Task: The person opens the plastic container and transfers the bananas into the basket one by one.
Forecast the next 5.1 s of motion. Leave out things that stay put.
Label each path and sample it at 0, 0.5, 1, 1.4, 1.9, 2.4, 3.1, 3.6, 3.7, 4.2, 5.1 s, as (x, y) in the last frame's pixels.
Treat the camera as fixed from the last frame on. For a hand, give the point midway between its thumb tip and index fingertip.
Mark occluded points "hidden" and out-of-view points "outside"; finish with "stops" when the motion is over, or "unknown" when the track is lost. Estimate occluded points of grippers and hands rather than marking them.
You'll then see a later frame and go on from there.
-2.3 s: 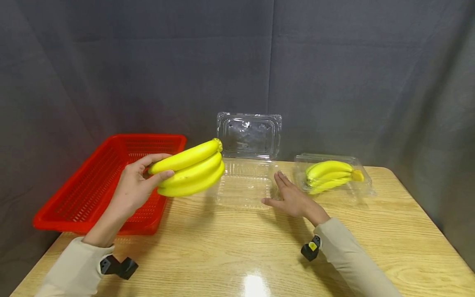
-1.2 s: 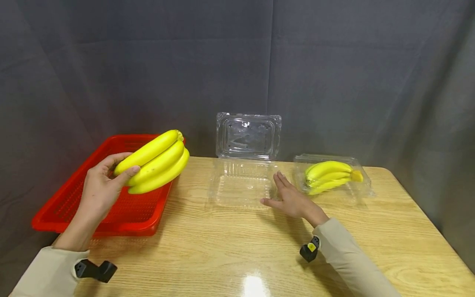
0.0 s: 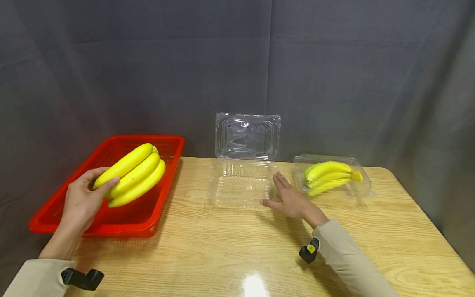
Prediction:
bunch of three yellow bananas: (133, 176) (132, 183) (132, 190) (133, 190) (134, 193) (137, 193) (148, 192) (153, 191) (153, 192) (154, 194) (154, 197)
red plastic basket: (118, 185) (118, 185) (118, 185) (118, 185) (118, 185) (120, 184) (135, 182) (141, 181) stops
left hand: (122, 172) (124, 178) (126, 183) (128, 183) (132, 186) (134, 186) (145, 184) (151, 182) (152, 182) (153, 186) (152, 190)

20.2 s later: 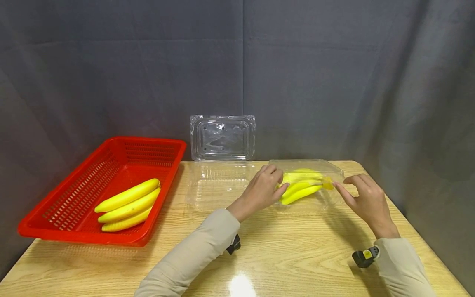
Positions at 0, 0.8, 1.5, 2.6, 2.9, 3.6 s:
left hand: (283, 182) (280, 177) (277, 172) (274, 161) (273, 157) unknown
right hand: (336, 183) (336, 175) (338, 168) (336, 160) (335, 157) unknown

